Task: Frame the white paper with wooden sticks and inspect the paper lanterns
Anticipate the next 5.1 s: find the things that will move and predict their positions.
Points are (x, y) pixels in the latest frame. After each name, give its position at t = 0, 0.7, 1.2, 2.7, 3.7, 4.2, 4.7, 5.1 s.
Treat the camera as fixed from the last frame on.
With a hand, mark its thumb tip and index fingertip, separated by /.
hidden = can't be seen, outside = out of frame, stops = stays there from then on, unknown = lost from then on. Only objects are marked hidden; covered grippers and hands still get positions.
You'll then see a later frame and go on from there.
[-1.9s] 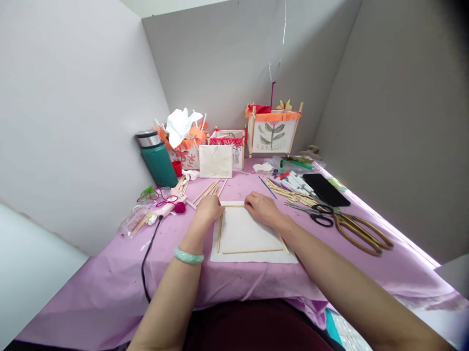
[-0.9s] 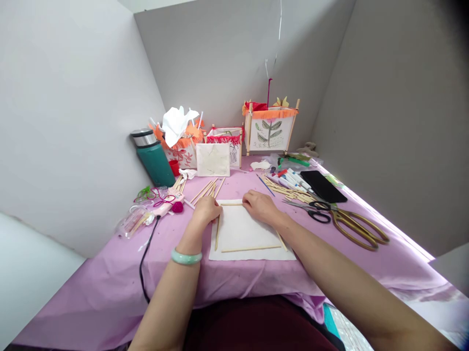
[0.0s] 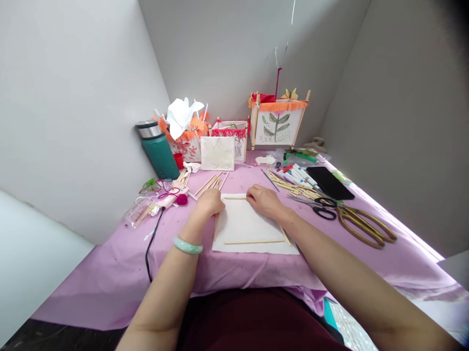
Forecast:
left hand: (218, 209)/(220, 209) (225, 202)/(225, 209) (224, 208)/(222, 201) (225, 207)/(223, 202) (226, 203)/(224, 203) (215, 201)/(218, 203) (218, 204)/(221, 205) (219, 205)/(221, 205)
right hand: (250, 196)/(249, 198) (250, 197)/(248, 198) (250, 196)/(248, 198) (249, 196)/(248, 198) (249, 196)/(248, 198) (228, 210)/(232, 212) (221, 212)/(222, 212) (219, 213)/(219, 213)

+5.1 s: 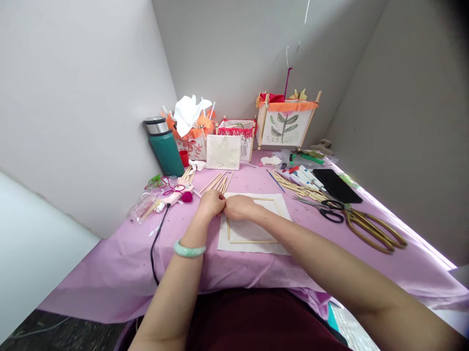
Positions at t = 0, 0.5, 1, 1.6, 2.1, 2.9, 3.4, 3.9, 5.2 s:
right hand: (224, 211)/(224, 211) (224, 212)/(224, 212) (227, 211)/(225, 213) (240, 195)/(242, 200) (245, 196)/(243, 198) (244, 196)/(242, 198) (246, 221)/(245, 223) (247, 238)/(248, 241) (262, 195)/(259, 197)

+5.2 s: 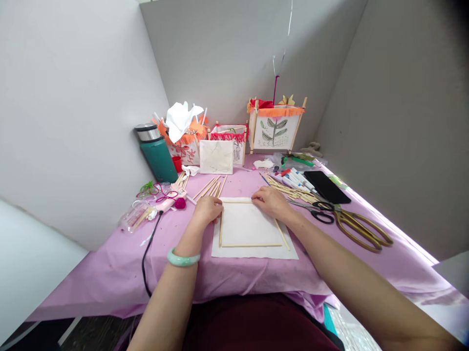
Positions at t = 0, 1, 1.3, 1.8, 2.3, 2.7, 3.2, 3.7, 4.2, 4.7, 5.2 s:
left hand: (221, 209)/(224, 206) (221, 209)/(224, 204) (222, 207)/(224, 205) (222, 198)/(224, 198) (241, 200)/(243, 199) (241, 201)/(243, 201) (240, 201)/(243, 202) (240, 201)/(243, 202) (244, 202)/(247, 201) (259, 242)/(265, 245) (260, 243)/(266, 246)
right hand: (256, 199)/(253, 200) (254, 200)/(251, 202) (254, 200)/(251, 202) (260, 194)/(257, 195) (271, 207)/(276, 210) (270, 212)/(275, 214) (269, 211)/(273, 214) stops

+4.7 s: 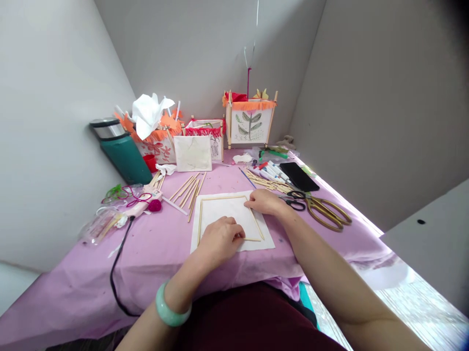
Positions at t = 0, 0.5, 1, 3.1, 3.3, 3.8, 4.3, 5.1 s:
bunch of wooden sticks: (188, 190) (188, 190) (188, 190) (175, 162) (155, 172) (131, 189) (127, 200) (127, 200)
left hand: (237, 237)/(243, 239) (239, 237)/(244, 240) (228, 225)/(232, 220) (182, 165)/(179, 164) (165, 174)/(161, 171) (159, 175)/(154, 171) (195, 196)/(199, 195) (196, 196)/(199, 196)
right hand: (247, 204)/(251, 206) (247, 203)/(251, 206) (248, 195)/(255, 202) (250, 191)/(253, 196) (249, 189)/(253, 195) (250, 189)/(253, 194) (254, 190)/(250, 189) (260, 185)/(260, 186)

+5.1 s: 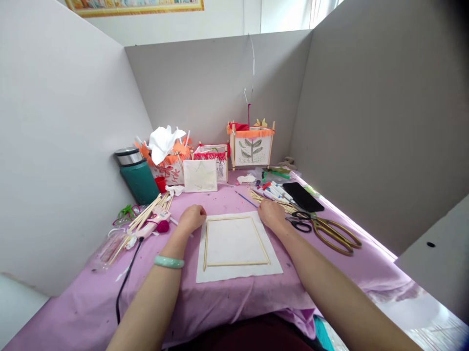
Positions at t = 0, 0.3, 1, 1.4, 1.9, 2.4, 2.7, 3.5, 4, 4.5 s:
thin blue pencil: (247, 199) (249, 198) (262, 195) hidden hidden hidden hidden hidden hidden hidden
left hand: (202, 216)/(205, 216) (202, 216)/(205, 216) (202, 216)/(205, 217) (201, 217)/(205, 216) (201, 216)/(205, 217) (202, 217)/(205, 218) (203, 217)/(205, 217) (202, 213)/(204, 216) (181, 202)/(176, 204) (186, 201)/(183, 203)
right hand: (265, 205)/(265, 207) (267, 206)/(265, 207) (267, 198)/(267, 200) (254, 211)/(253, 213) stops

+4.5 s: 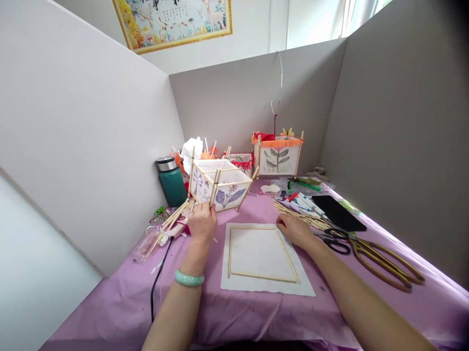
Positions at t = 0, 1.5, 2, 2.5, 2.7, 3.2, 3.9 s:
paper lantern with painted leaves, red blossoms and mountains: (219, 185) (212, 184) (227, 194) (248, 184) (252, 186) (246, 188) (241, 192)
left hand: (212, 206)/(209, 208) (203, 197)/(202, 190) unknown
right hand: (279, 223)/(279, 226) (275, 211)/(272, 214) (265, 220)/(262, 206) (279, 208)/(277, 206) (279, 210)/(278, 208) (271, 216)/(267, 215) (270, 216)/(266, 213)

